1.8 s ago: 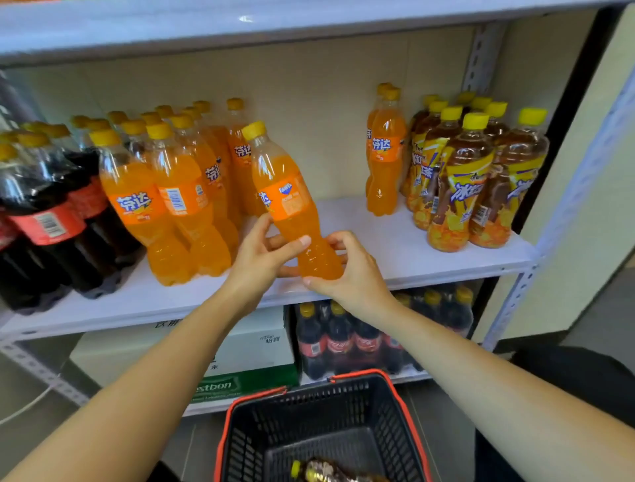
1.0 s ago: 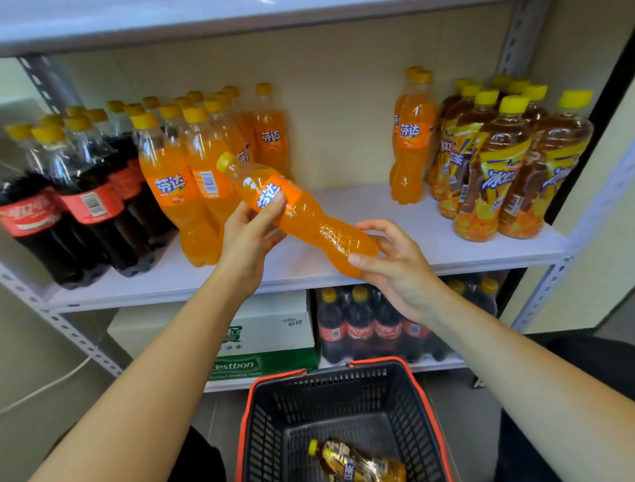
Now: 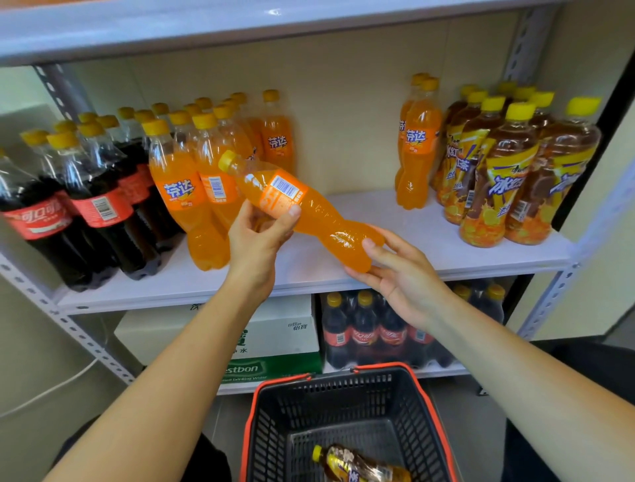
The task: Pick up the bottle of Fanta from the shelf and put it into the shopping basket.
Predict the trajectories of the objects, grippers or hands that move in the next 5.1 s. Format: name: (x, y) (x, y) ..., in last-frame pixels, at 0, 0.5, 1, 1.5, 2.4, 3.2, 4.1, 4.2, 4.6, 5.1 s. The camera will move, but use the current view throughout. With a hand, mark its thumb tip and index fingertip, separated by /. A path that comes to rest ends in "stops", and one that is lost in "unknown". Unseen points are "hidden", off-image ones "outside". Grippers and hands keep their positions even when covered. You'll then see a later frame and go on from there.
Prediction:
orange Fanta bottle: (302, 209) (303, 208) (311, 198) (352, 204) (356, 210) (418, 158) (435, 153) stops
orange Fanta bottle: (278, 139) (278, 139) (278, 139) (278, 139) (278, 139) (284, 145) (316, 153) (323, 157) (353, 180) (358, 190)
left hand: (297, 205)/(280, 190) (298, 209)/(278, 188) (320, 212)/(280, 172) (358, 227)/(320, 175) (295, 194)/(284, 161) (306, 177)/(276, 162) (326, 185)/(308, 170) (333, 192)/(316, 174) (359, 225)/(351, 196) (328, 195)/(332, 192)
right hand: (365, 240)/(355, 226) (373, 231)/(347, 236) (387, 244)/(366, 249) (351, 259)/(365, 213) (371, 245)/(384, 201) (409, 189)/(425, 168) (414, 213)/(446, 173) (415, 216)/(442, 182) (364, 252)/(378, 213) (347, 243)/(360, 219)

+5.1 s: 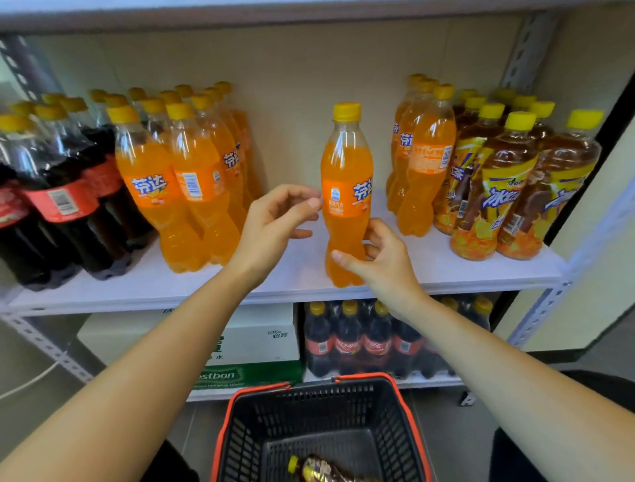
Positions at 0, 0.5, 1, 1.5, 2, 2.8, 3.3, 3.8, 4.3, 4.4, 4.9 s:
orange Fanta bottle: (346, 197) (306, 209) (301, 201) (305, 196) (306, 199) (306, 198) (309, 202) (314, 199) (340, 182) (348, 178) (346, 199)
left hand: (315, 200)/(319, 196) (295, 206)/(291, 173) (294, 197)/(277, 173) (299, 201)/(284, 167) (318, 200)/(283, 165) (293, 168)/(284, 145) (286, 145)/(287, 141) (271, 146)/(286, 127) (305, 221)/(312, 197) (320, 246)/(317, 199) (334, 255)/(327, 203)
right hand: (332, 251)/(348, 226) (326, 255)/(316, 238) (336, 235)/(328, 227) (329, 233)/(334, 218) (317, 248)/(331, 223) (305, 226)/(324, 181) (311, 232)/(328, 183) (317, 237)/(329, 174) (330, 218)/(350, 174) (333, 212)/(353, 175) (341, 204)/(345, 193)

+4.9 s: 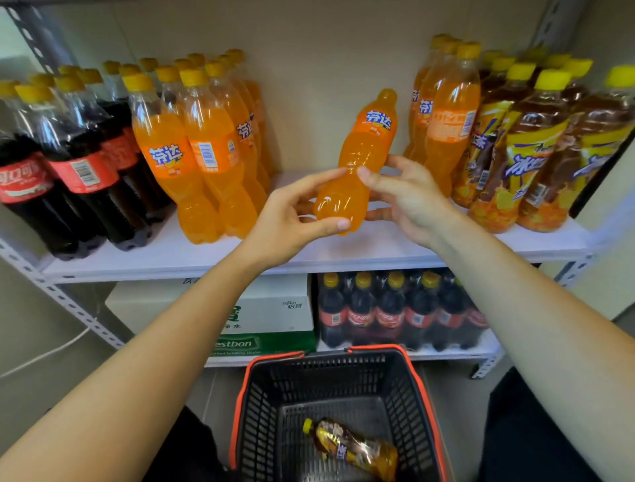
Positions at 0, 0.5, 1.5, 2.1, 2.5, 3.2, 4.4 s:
orange Fanta bottle: (361, 164) (360, 174) (464, 145) (462, 144) (477, 143) stops
orange Fanta bottle: (215, 154) (215, 154) (218, 154) (263, 163) (303, 168) (326, 170) (294, 214)
left hand: (349, 223)/(342, 170) (340, 225)/(348, 181) (248, 206)/(198, 178) (280, 215)/(250, 184) (316, 220)/(297, 190) (357, 218)/(337, 189) (272, 213)/(266, 194)
right hand: (356, 172)/(360, 162) (359, 176)/(355, 172) (426, 183)/(481, 134) (421, 226)/(428, 198) (430, 216)/(442, 187) (343, 268)/(369, 228) (368, 259)/(356, 244)

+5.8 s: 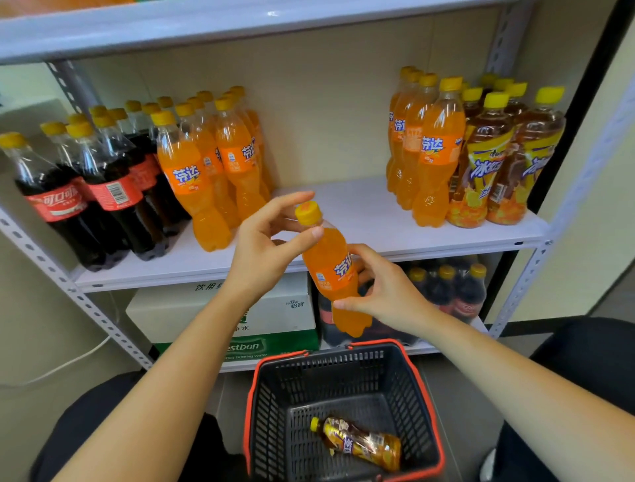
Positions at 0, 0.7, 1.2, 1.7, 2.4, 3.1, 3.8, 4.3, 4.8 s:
orange Fanta bottle: (331, 269) (331, 269) (353, 243) (345, 235) (314, 240) (343, 159) (361, 133) (359, 128) (358, 127)
orange Fanta bottle: (239, 159) (239, 159) (239, 159) (239, 159) (239, 159) (239, 159) (259, 159) (273, 164) (291, 162)
left hand: (319, 228)/(312, 195) (304, 222)/(305, 198) (325, 269)/(327, 246) (326, 285)/(313, 236) (294, 285)/(289, 237) (268, 209)/(227, 182) (275, 197)/(257, 180) (287, 205)/(274, 185) (310, 208)/(298, 186)
right hand: (332, 302)/(337, 251) (328, 303)/(334, 252) (344, 258)/(348, 234) (348, 231)/(345, 223) (331, 223)/(323, 229) (337, 190)/(356, 153) (353, 158)/(379, 125) (353, 160)/(376, 135) (302, 235)/(310, 198)

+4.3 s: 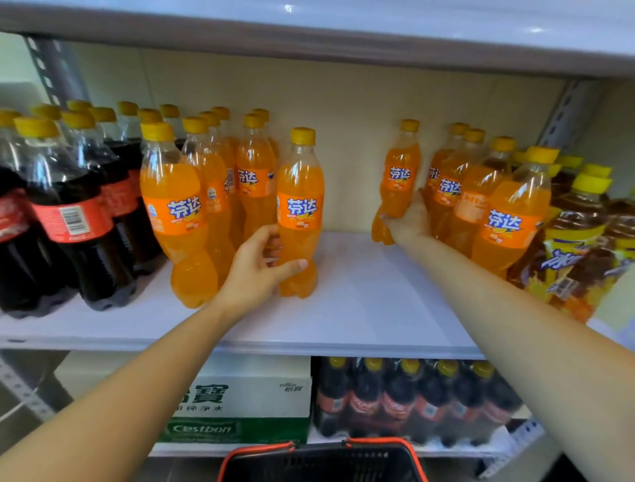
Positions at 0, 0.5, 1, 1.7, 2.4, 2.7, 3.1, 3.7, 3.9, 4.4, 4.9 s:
orange Fanta bottle: (399, 181) (443, 185) stops
orange Fanta bottle: (300, 213) (334, 222) (342, 260) (327, 256) (319, 254) (323, 248) (321, 242) (368, 248) (371, 247) (370, 258) (377, 261)
left hand: (305, 262)/(290, 233) (340, 277)/(326, 244) (318, 237)/(293, 213) (307, 245)/(279, 221) (312, 240)/(277, 213) (316, 255)/(258, 206) (312, 260)/(254, 194) (353, 254)/(315, 185) (339, 204)/(317, 158) (346, 166)/(344, 151) (340, 165)/(358, 146)
right hand: (381, 214)/(411, 189) (326, 314)/(340, 262) (374, 314)/(379, 280) (383, 314)/(388, 265) (378, 311)/(381, 272) (389, 294)/(376, 270) (393, 291)/(370, 282) (344, 287)/(365, 235) (349, 285)/(374, 236) (344, 300)/(359, 233) (341, 300)/(354, 231)

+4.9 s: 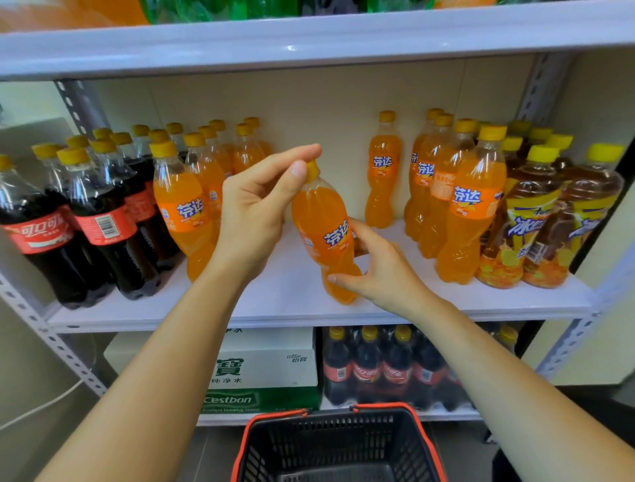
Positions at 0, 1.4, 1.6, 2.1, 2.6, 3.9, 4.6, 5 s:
orange Fanta bottle: (326, 234) (354, 234) (351, 232) (362, 193) (382, 181) (393, 181) stops
orange Fanta bottle: (248, 155) (248, 155) (248, 155) (248, 155) (255, 182) (340, 229) (301, 242) (287, 240)
left hand: (299, 162)/(313, 145) (328, 278)/(321, 230) (331, 273)/(323, 237) (285, 244)/(285, 217) (280, 222)/(237, 191) (332, 267)/(312, 224) (277, 221)/(275, 218) (279, 232)/(259, 212)
right hand: (324, 275)/(332, 216) (355, 224)/(342, 223) (350, 226)/(339, 224) (345, 232)/(367, 193) (369, 213)/(393, 178) (320, 307)/(336, 258) (331, 302)/(346, 259) (345, 278)/(346, 253)

